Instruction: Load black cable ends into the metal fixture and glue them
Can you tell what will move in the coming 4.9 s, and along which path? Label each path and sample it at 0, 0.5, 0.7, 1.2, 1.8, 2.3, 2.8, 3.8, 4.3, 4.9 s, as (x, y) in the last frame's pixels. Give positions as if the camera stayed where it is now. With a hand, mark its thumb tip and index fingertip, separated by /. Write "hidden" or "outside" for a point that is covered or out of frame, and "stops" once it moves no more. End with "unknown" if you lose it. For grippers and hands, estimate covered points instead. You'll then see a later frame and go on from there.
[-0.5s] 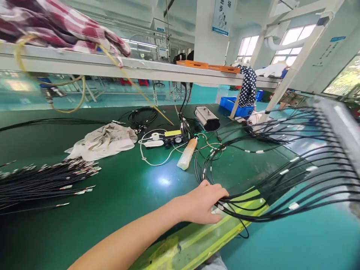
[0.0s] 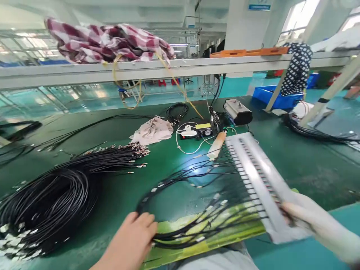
slotted metal fixture with hinged lid: hidden (208, 189) (207, 192) (207, 195) (218, 182) stops
bundle of black cables with metal tips: (169, 221) (146, 198) (155, 195) (157, 196) (167, 198) (159, 182) (158, 181) (162, 213) (166, 208) (164, 214)
glue syringe in plastic-wrapped cardboard sleeve: (217, 146) (217, 146) (217, 146) (231, 147) (247, 148) stops
left hand: (147, 241)/(154, 243) (156, 229)/(167, 216) (192, 172)/(192, 167) (193, 160)/(193, 160) (206, 156)/(203, 156) (203, 156)/(203, 156) (203, 156)/(203, 155) (181, 174)/(178, 172) (186, 170)/(179, 175) (179, 171)/(174, 174)

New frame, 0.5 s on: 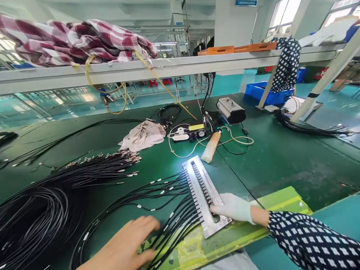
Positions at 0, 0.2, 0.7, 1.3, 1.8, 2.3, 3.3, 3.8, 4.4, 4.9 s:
slotted metal fixture with hinged lid: (204, 195) (203, 199) (203, 201) (213, 187) (214, 188) (214, 189) (216, 187) stops
bundle of black cables with metal tips: (135, 214) (147, 209) (150, 208) (161, 209) (151, 193) (150, 192) (156, 227) (159, 223) (157, 228) (150, 204)
glue syringe in plastic-wrapped cardboard sleeve: (211, 147) (211, 147) (225, 147) (242, 147) stops
left hand: (148, 249)/(160, 231) (186, 178)/(186, 173) (187, 165)/(187, 165) (200, 159)/(197, 159) (197, 160)/(197, 159) (197, 159)/(197, 158) (175, 181)/(171, 180) (179, 177)/(172, 183) (172, 178)/(167, 182) (189, 217)/(188, 213)
right hand: (211, 210)/(216, 214) (204, 202)/(217, 197) unknown

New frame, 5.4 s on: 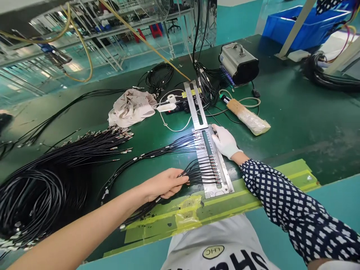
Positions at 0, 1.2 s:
bundle of black cables with metal tips: (141, 180) (143, 154)
left hand: (192, 179)/(186, 187) (178, 166)/(166, 170)

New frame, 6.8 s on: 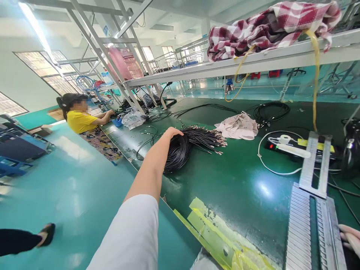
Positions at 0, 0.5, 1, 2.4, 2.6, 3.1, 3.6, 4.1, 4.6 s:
slotted metal fixture with hinged lid: hidden hidden (317, 247) (347, 230) (347, 230) (347, 230) (347, 230) (347, 230) (346, 242)

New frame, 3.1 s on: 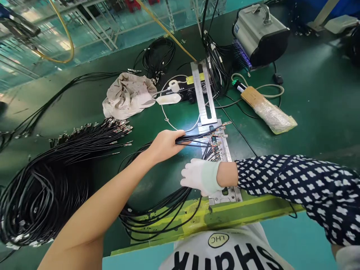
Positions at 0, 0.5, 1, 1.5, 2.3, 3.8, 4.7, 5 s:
slotted metal fixture with hinged lid: (219, 156) (219, 156) (219, 156) (219, 169) (200, 146) (205, 131) (210, 129) (211, 129)
bundle of black cables with metal tips: (160, 199) (161, 195) (162, 189) (158, 196) (151, 188) (160, 170) (169, 163) (168, 166)
left hand: (189, 142)/(185, 144) (193, 138)/(194, 133) (194, 138)/(198, 130) (190, 148)/(190, 142) (172, 156)/(176, 153) (193, 139)/(197, 138) (199, 136)/(205, 135) (197, 138)/(202, 137)
right hand: (196, 189)/(188, 186) (197, 190)/(192, 183) (221, 147)/(226, 124) (229, 151)/(225, 133) (218, 146)/(209, 134) (226, 126)/(218, 124) stops

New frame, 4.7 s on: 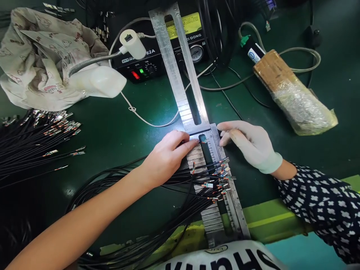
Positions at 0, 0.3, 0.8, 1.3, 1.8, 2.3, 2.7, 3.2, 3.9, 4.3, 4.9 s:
bundle of black cables with metal tips: (135, 218) (135, 217) (132, 225) (133, 225) (133, 223) (135, 221) (135, 220) (133, 229) (133, 234) stops
left hand: (188, 148)/(198, 143) (185, 149)/(193, 145) (183, 161)/(193, 149) (187, 167)/(192, 166) (189, 157)/(193, 152) (189, 155)/(193, 150) (184, 158)/(192, 151) (182, 167)/(192, 156) (186, 182)/(185, 184) (173, 177)/(174, 172) (180, 163)/(188, 158)
right hand: (231, 131)/(218, 128) (230, 131)/(218, 128) (229, 131)/(218, 128) (230, 131)/(218, 129) (229, 132)/(217, 129) (229, 132)/(217, 129) (229, 132)/(217, 129) (229, 132)/(218, 129) (229, 134)/(218, 130) (219, 163)/(208, 161) (228, 139)/(218, 138)

